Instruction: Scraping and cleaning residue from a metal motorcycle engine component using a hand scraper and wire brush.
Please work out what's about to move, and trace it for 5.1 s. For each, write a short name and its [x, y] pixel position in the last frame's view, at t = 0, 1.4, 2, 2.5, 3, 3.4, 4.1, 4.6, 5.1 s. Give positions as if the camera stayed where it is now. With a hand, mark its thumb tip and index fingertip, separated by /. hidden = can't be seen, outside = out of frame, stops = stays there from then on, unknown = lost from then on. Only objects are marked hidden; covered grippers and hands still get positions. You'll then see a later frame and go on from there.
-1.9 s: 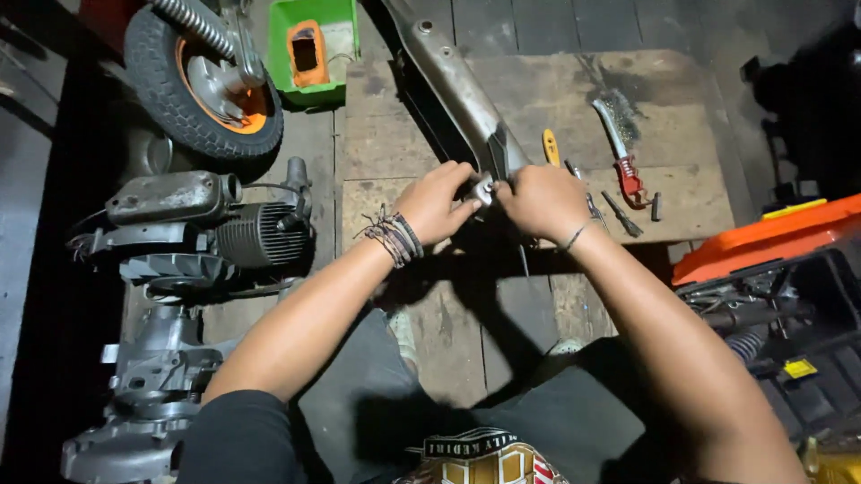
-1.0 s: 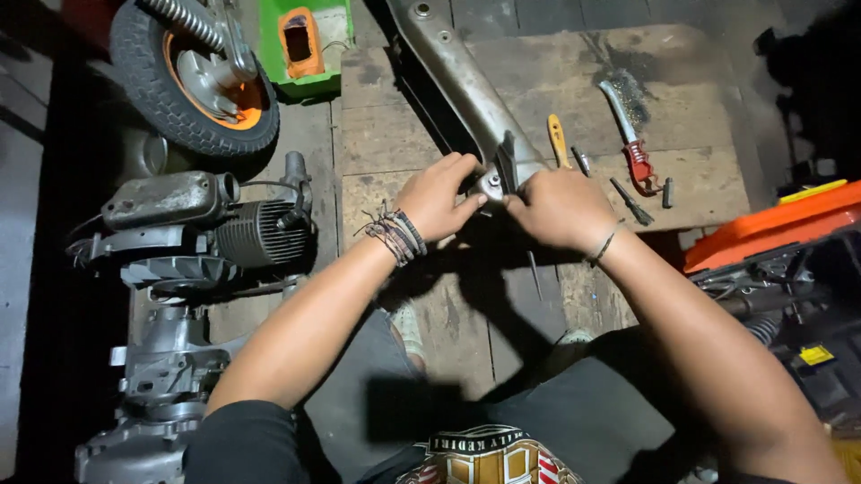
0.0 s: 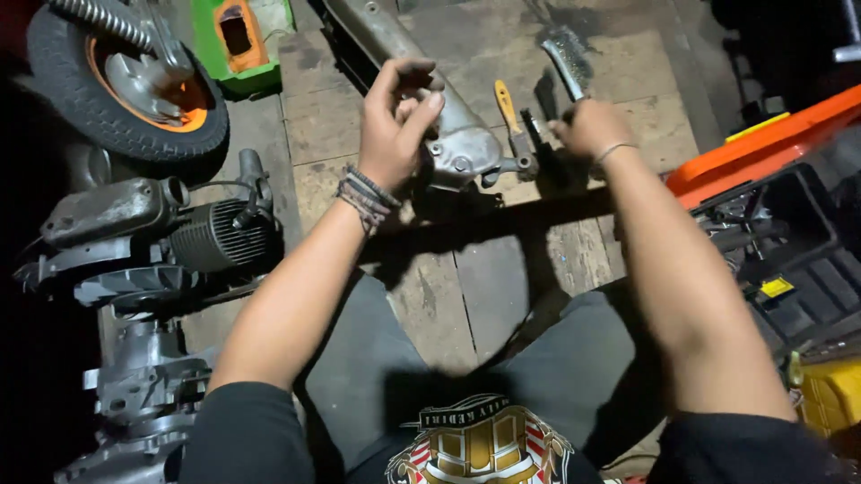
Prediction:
dark metal scraper with wide blade and thin tang: [542, 148] hidden hidden [535, 120] stops
small dark narrow scraping tool: hidden hidden hidden hidden hidden [569, 127] [480, 153] [469, 157] [472, 160]
left hand: [435, 94]/[432, 70] [382, 12]/outside [379, 26]/outside [343, 16]/[413, 14] [322, 27]/[396, 29] [330, 26]/[399, 34] [432, 151]/[433, 136] stops
right hand: [549, 123]/[568, 129] [515, 58]/[526, 49] [503, 64]/[531, 32] [561, 164]/[567, 157] [556, 156]/[569, 150] [577, 126]/[604, 140] [524, 171]/[501, 158] [513, 172]/[492, 169] [508, 173]/[490, 172]

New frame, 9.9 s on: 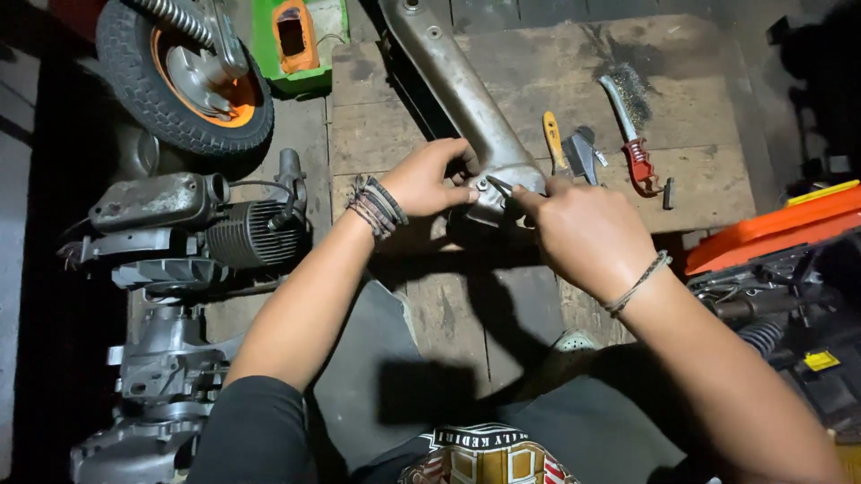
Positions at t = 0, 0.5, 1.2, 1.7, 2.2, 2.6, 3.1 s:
right hand: [550, 214]/[525, 207] [548, 227]/[531, 218] [557, 226]/[534, 217] [554, 225]/[529, 214] [548, 218]/[527, 209] [546, 217]/[540, 218] [551, 219]/[547, 220]

